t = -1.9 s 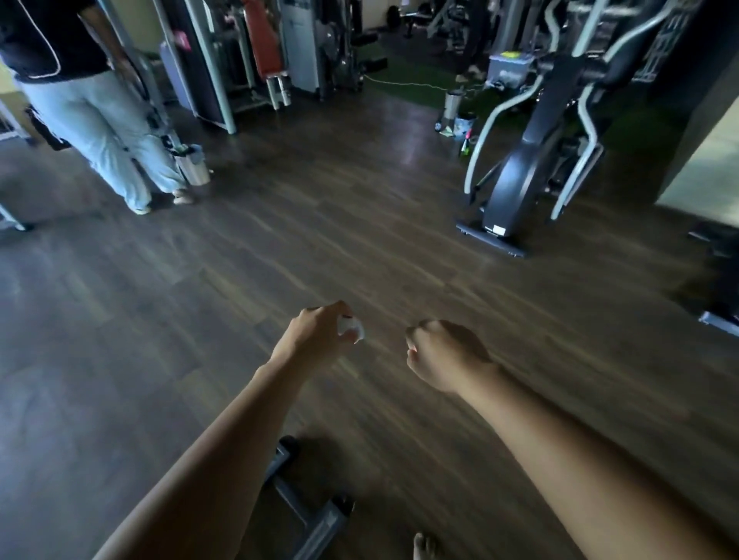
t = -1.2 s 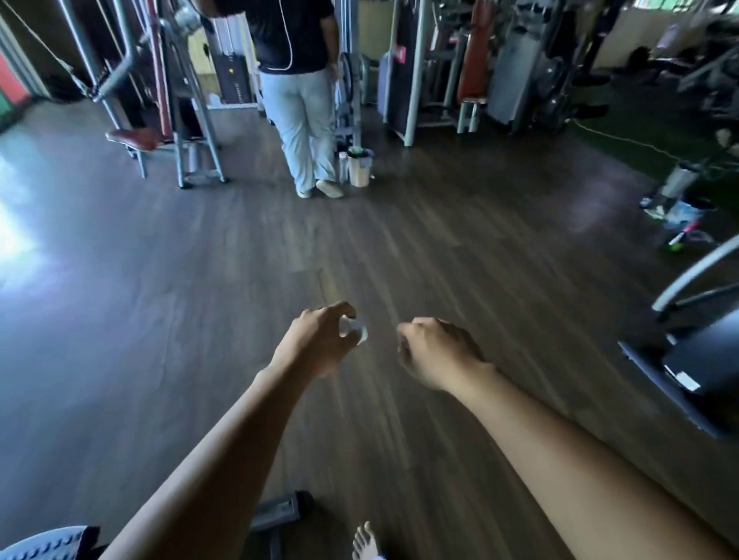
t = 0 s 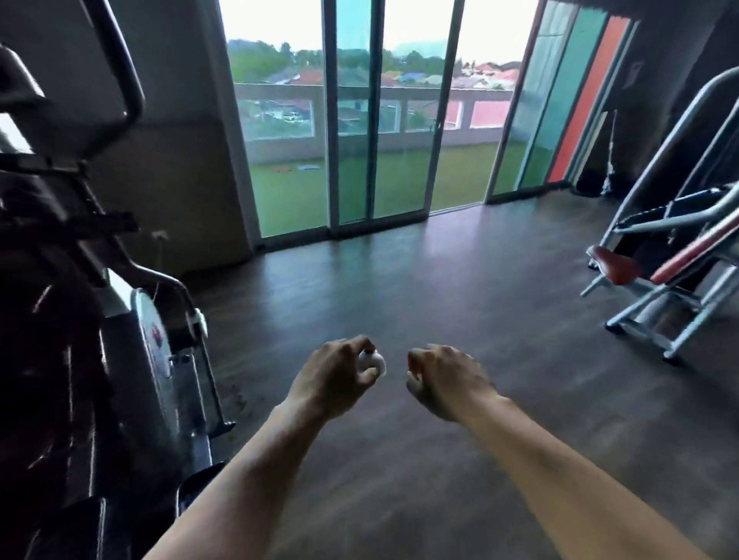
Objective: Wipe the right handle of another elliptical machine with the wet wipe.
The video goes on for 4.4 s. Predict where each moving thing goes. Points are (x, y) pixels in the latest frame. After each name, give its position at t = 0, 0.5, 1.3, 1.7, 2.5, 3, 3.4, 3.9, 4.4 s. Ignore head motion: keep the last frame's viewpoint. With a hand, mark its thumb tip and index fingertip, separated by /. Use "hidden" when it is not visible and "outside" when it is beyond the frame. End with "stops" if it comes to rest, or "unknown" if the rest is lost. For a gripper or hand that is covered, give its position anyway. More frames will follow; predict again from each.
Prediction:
white wet wipe: (372, 363) (262, 225) (157, 60) (114, 4) (119, 8) (119, 13) (112, 11) (121, 24) (122, 37)
left hand: (379, 366)/(374, 353) (267, 226)/(260, 217) (167, 64)/(154, 48) (123, 8)/outside (128, 11)/outside (127, 15)/outside (116, 14)/outside (129, 24)/(106, 10) (130, 41)/(111, 29)
right hand: (406, 369)/(414, 369) (294, 224)/(301, 231) (185, 80)/(186, 83) (145, 46)/(138, 40) (117, 28)/(110, 10) (118, 29)/(113, 11) (119, 31)/(113, 13) (119, 31)/(115, 14) (124, 38)/(126, 19)

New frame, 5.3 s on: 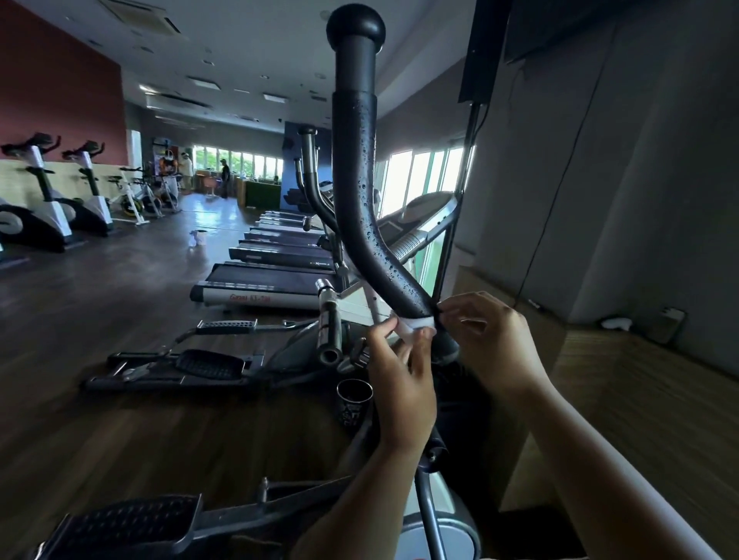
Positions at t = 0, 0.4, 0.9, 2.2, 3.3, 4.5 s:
white wet wipe: (415, 328) (428, 364) (455, 352) (419, 318) (359, 219) (367, 177)
left hand: (423, 330)/(403, 323) (436, 366)/(418, 355) (437, 350)/(437, 346) (389, 287)/(365, 280) (333, 220)/(323, 189) (347, 204)/(335, 148)
right hand: (447, 320)/(440, 312) (457, 333)/(452, 326) (452, 373)/(454, 360) (427, 318)/(429, 291) (366, 212)/(372, 201) (376, 170)/(367, 181)

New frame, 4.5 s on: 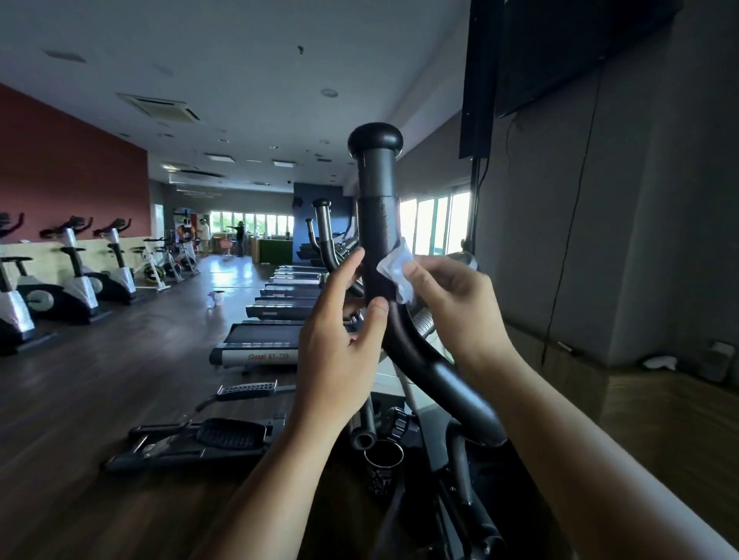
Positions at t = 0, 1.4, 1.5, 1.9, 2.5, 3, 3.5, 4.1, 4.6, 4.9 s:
white wet wipe: (397, 271) (486, 416) (493, 424) (503, 437) (408, 406) (377, 376) (333, 337) (344, 243) (354, 253) (361, 197)
left hand: (380, 301)/(364, 249) (412, 317)/(360, 269) (415, 326)/(361, 277) (410, 335)/(365, 287) (392, 415)/(397, 385) (358, 374)/(351, 355) (323, 352)/(339, 327) (346, 251)/(344, 241) (350, 261)/(357, 242) (366, 209)/(358, 189)
right hand: (406, 264)/(397, 274) (488, 416)/(483, 388) (496, 427)/(495, 398) (508, 439)/(508, 415) (426, 413)/(432, 390) (391, 388)/(414, 361) (339, 360)/(337, 343) (378, 312)/(384, 267) (381, 317)/(382, 270) (386, 319)/(389, 280)

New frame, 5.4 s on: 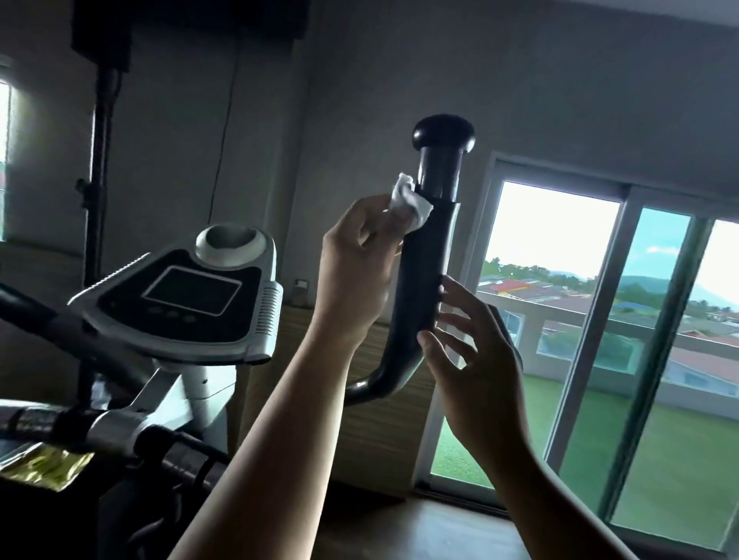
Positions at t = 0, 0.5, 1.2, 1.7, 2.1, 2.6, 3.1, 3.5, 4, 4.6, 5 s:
white wet wipe: (409, 203) (393, 292) (369, 381) (350, 392) (271, 416) (204, 466) (219, 472) (219, 469) (220, 499) (179, 481) (193, 486)
left hand: (407, 206)/(410, 213) (396, 308)/(391, 283) (377, 402)/(371, 370) (358, 401)/(351, 379) (279, 423)/(270, 398) (214, 473)/(201, 452) (230, 479)/(207, 458) (228, 472)/(206, 450) (228, 502)/(208, 495) (182, 477)/(177, 482) (202, 484)/(183, 481)
right hand: (425, 333)/(440, 281) (419, 337)/(442, 283) (420, 338)/(446, 283) (428, 369)/(434, 334) (340, 458)/(333, 442) (249, 485)/(239, 472) (249, 489)/(240, 470) (255, 493)/(244, 471) (247, 492)/(239, 470) stops

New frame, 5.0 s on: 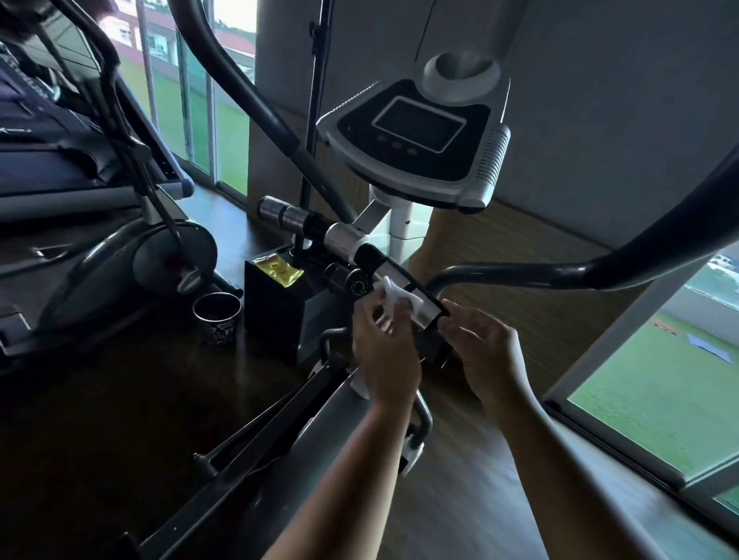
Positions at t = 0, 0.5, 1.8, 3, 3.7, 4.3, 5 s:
white wet wipe: (397, 299) (398, 273) (420, 307) (296, 211) (285, 207) (281, 223) (282, 221)
left hand: (405, 300)/(390, 293) (398, 281)/(395, 263) (410, 320)/(424, 296) (289, 215)/(295, 197) (284, 211)/(290, 194) (282, 214)/(280, 222) (284, 216)/(279, 217)
right hand: (443, 320)/(439, 303) (444, 324)/(444, 304) (444, 330)/(440, 309) (313, 246)/(338, 229) (320, 247)/(339, 233) stops

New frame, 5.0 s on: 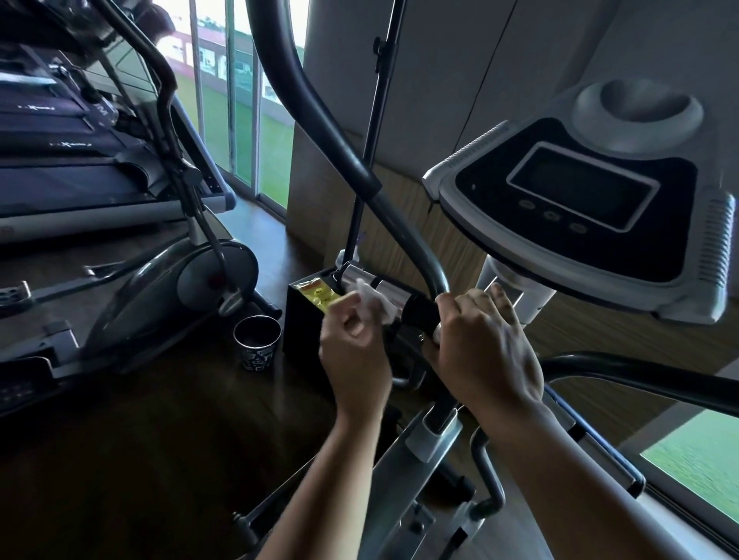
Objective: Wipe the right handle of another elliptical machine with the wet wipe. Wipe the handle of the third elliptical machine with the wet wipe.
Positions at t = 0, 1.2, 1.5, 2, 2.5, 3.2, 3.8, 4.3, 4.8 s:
white wet wipe: (374, 303) (344, 281) (379, 325) outside hidden hidden hidden hidden hidden
left hand: (377, 297)/(368, 296) (336, 293)/(348, 270) (377, 328)/(382, 302) outside unknown
right hand: (425, 332)/(445, 315) (424, 331)/(439, 305) (465, 348)/(471, 331) outside unknown

